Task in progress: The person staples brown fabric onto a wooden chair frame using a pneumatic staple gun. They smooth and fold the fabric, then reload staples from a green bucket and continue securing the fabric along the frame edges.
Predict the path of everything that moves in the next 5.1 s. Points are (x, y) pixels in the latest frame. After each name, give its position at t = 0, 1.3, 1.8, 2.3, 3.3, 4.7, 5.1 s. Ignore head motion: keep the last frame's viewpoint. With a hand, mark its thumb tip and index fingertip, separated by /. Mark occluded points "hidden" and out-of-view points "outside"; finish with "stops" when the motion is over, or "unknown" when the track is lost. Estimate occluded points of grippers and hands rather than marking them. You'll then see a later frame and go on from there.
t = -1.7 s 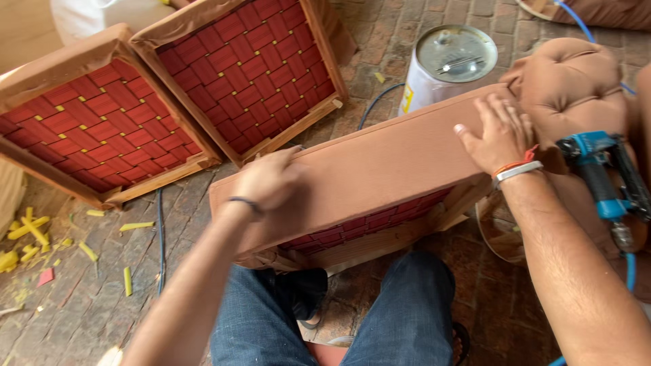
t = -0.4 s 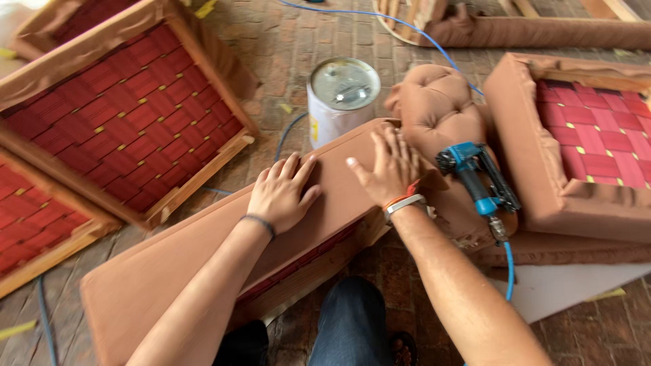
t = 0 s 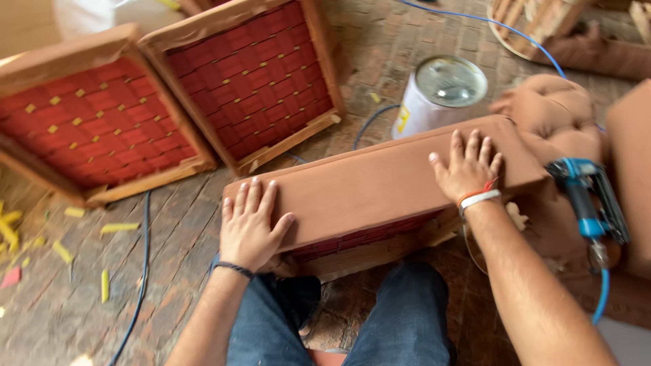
wooden seat frame with brown fabric and red webbing: (376, 198) (167, 217) (324, 200) (356, 193) (366, 200) (327, 213) (325, 178)
left hand: (292, 216)/(272, 181) (186, 237)/(177, 221) (225, 223)/(220, 194) (301, 193)/(283, 159) (343, 192)/(328, 158) (238, 263)/(216, 223) (241, 223)/(224, 185)

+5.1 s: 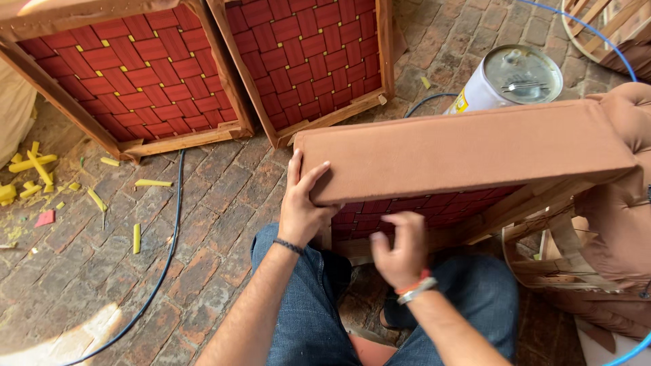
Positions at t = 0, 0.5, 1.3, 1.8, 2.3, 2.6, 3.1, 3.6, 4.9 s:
wooden seat frame with brown fabric and red webbing: (453, 173) (416, 130) (332, 95) (326, 106) (401, 131) (448, 155) (469, 185) (449, 202) (439, 163)
left hand: (339, 210)/(328, 165) (301, 163)/(284, 131) (135, 106)/(119, 90) (291, 34)/outside (504, 148)/(537, 101) (468, 189)/(493, 126) (475, 216)/(511, 167) (473, 237)/(498, 185) (494, 195)/(493, 194)
right hand: (375, 229)/(389, 210) (299, 163)/(320, 154) (454, 56)/(453, 54) (472, 151)/(454, 147) (569, 132)/(545, 114) (628, 156)/(615, 151) (530, 221)/(571, 179) (539, 242)/(546, 197) (527, 194)/(530, 192)

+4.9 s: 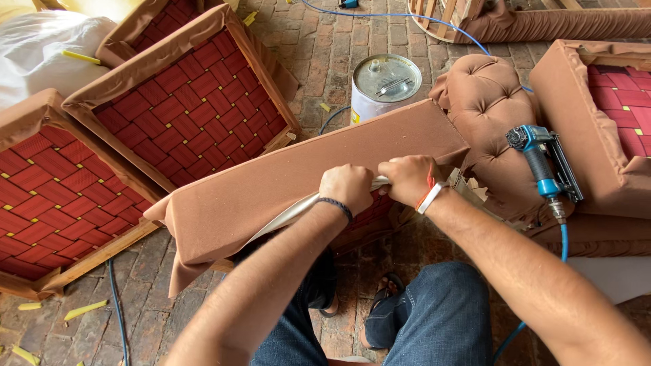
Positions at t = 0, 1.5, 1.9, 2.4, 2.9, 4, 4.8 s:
wooden seat frame with brown fabric and red webbing: (310, 183) (315, 193) (325, 177) (315, 187) stops
blue pneumatic staple gun: (542, 163) (542, 163) (542, 163) (542, 163) (542, 163) (478, 206) (370, 224)
left hand: (363, 191)/(365, 190) (368, 201)/(361, 189) (370, 122)/(367, 134) (379, 186)/(386, 154) (376, 193)/(391, 155) (369, 178)/(386, 144) (364, 178)/(380, 145)
right hand: (390, 179)/(389, 177) (384, 197)/(386, 194) (385, 190)/(386, 192) (384, 196)/(392, 199) (383, 188)/(388, 195) (477, 192)/(476, 199) (383, 219)/(381, 225)

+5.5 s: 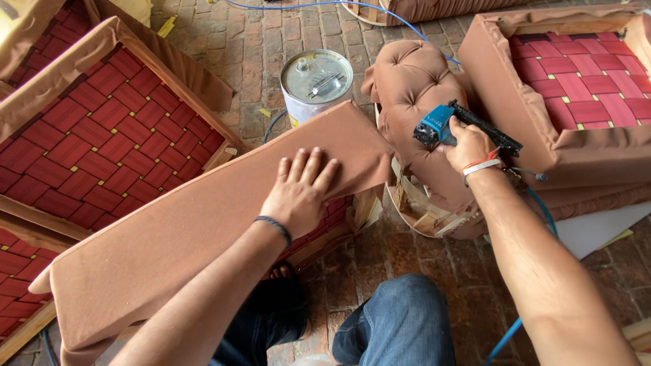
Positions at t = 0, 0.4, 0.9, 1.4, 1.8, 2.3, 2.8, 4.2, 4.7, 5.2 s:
wooden seat frame with brown fabric and red webbing: (229, 224) (228, 220) (238, 216) (248, 203) (235, 223) (236, 223) (233, 223) (224, 230) (228, 226) (234, 226)
blue pneumatic staple gun: (463, 132) (460, 137) (462, 139) (462, 139) (462, 139) (440, 159) (407, 207) (382, 222) (393, 235) (364, 233)
left hand: (321, 203)/(332, 157) (355, 182)/(366, 132) (334, 156)/(322, 126) (375, 161)/(377, 120) (383, 173)/(379, 125) (379, 172)/(377, 124) (371, 173)/(378, 127) (346, 190)/(362, 144) (334, 198)/(360, 145) (337, 196)/(362, 144)
right hand: (433, 149)/(449, 113) (420, 140)/(437, 123) (387, 170)/(379, 171) (383, 170)/(377, 153) (401, 170)/(398, 169) (439, 177)/(457, 155) (398, 218)/(397, 212) (377, 249)/(376, 207) (385, 247)/(391, 227) (379, 226)/(370, 226)

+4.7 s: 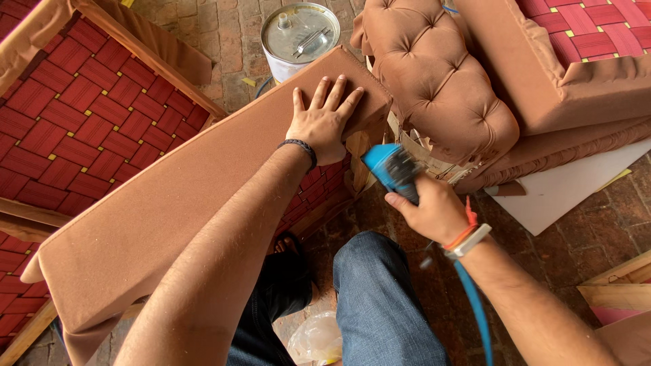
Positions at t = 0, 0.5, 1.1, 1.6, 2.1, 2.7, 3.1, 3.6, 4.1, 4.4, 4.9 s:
wooden seat frame with brown fabric and red webbing: (224, 188) (231, 188) (220, 193) (214, 210) (195, 218) (197, 209) (203, 206) (201, 212) (209, 200) (212, 195) (211, 204)
blue pneumatic staple gun: (402, 181) (370, 184) (397, 182) (310, 97) (286, 106) stops
left hand: (335, 149)/(359, 87) (338, 147)/(361, 86) (334, 145)/(351, 88) (180, 255)/(173, 212) (180, 256)/(172, 243) (186, 257)/(181, 247) (187, 242)/(183, 243) (185, 255)/(184, 252) (181, 219)/(179, 222) (209, 236)/(195, 227) (111, 239)/(107, 226)
right hand: (394, 195)/(398, 174) (385, 175)/(376, 177) (406, 171)/(388, 167) (298, 130)/(277, 86) (276, 140)/(254, 102) (199, 240)/(191, 238) (216, 217)/(212, 220) (236, 205)/(233, 207) (205, 209)/(207, 204) (219, 222)/(215, 211) (225, 226)/(222, 232)

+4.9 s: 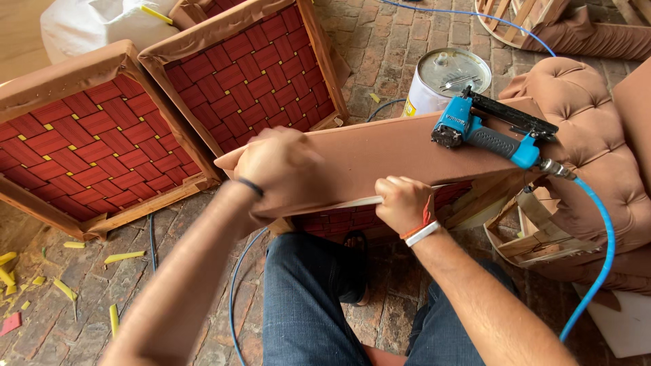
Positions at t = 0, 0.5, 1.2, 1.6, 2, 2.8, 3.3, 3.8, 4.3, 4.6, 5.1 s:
wooden seat frame with brown fabric and red webbing: (387, 173) (386, 157) (389, 164) (394, 167) (387, 174) (396, 173) (398, 168) (401, 170) (407, 169) (404, 169) (399, 167)
blue pneumatic staple gun: (492, 130) (492, 130) (492, 130) (492, 130) (494, 131) (420, 245) (418, 227) (396, 232) (369, 243) (341, 253) (324, 246)
left hand: (316, 164)/(310, 155) (410, 110)/(411, 113) (385, 194)/(408, 164) (385, 197)/(412, 165) (383, 192)/(413, 165) (379, 195)/(413, 166) (378, 194)/(412, 166) (376, 190)/(412, 163) (355, 204)/(387, 167) (291, 208)/(316, 168) (291, 203)/(315, 165)
right hand: (386, 195)/(386, 197) (383, 191)/(386, 192) (384, 195)/(387, 203) (383, 193)/(388, 202) (457, 147)/(502, 106) (436, 242)/(430, 246) (437, 225)/(421, 220) (417, 226)/(394, 227) (393, 231)/(382, 249) (364, 240)/(342, 248) (343, 237)/(321, 238)

